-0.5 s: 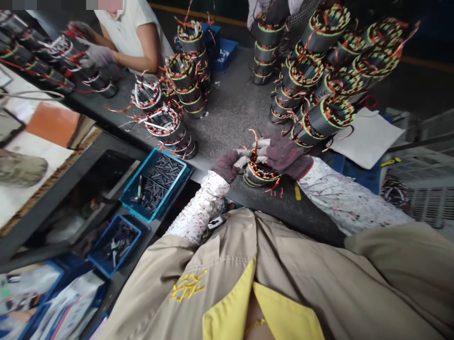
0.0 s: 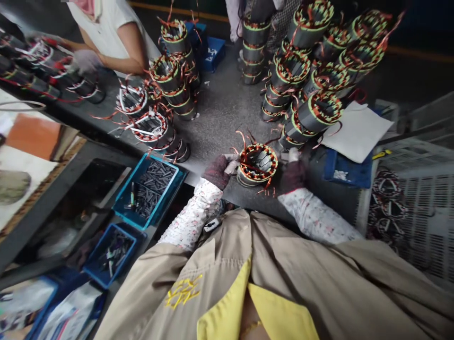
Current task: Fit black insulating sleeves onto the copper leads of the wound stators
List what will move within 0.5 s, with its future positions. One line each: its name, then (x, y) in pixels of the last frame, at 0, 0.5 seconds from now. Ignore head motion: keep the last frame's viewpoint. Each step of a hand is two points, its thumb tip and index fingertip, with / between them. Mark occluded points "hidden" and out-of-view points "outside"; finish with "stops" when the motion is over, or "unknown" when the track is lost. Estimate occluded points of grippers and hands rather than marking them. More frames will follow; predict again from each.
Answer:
stack of wound stators with green bands: (256, 165) (235, 162)
left hand: (238, 162)/(239, 161) (217, 157)/(213, 158)

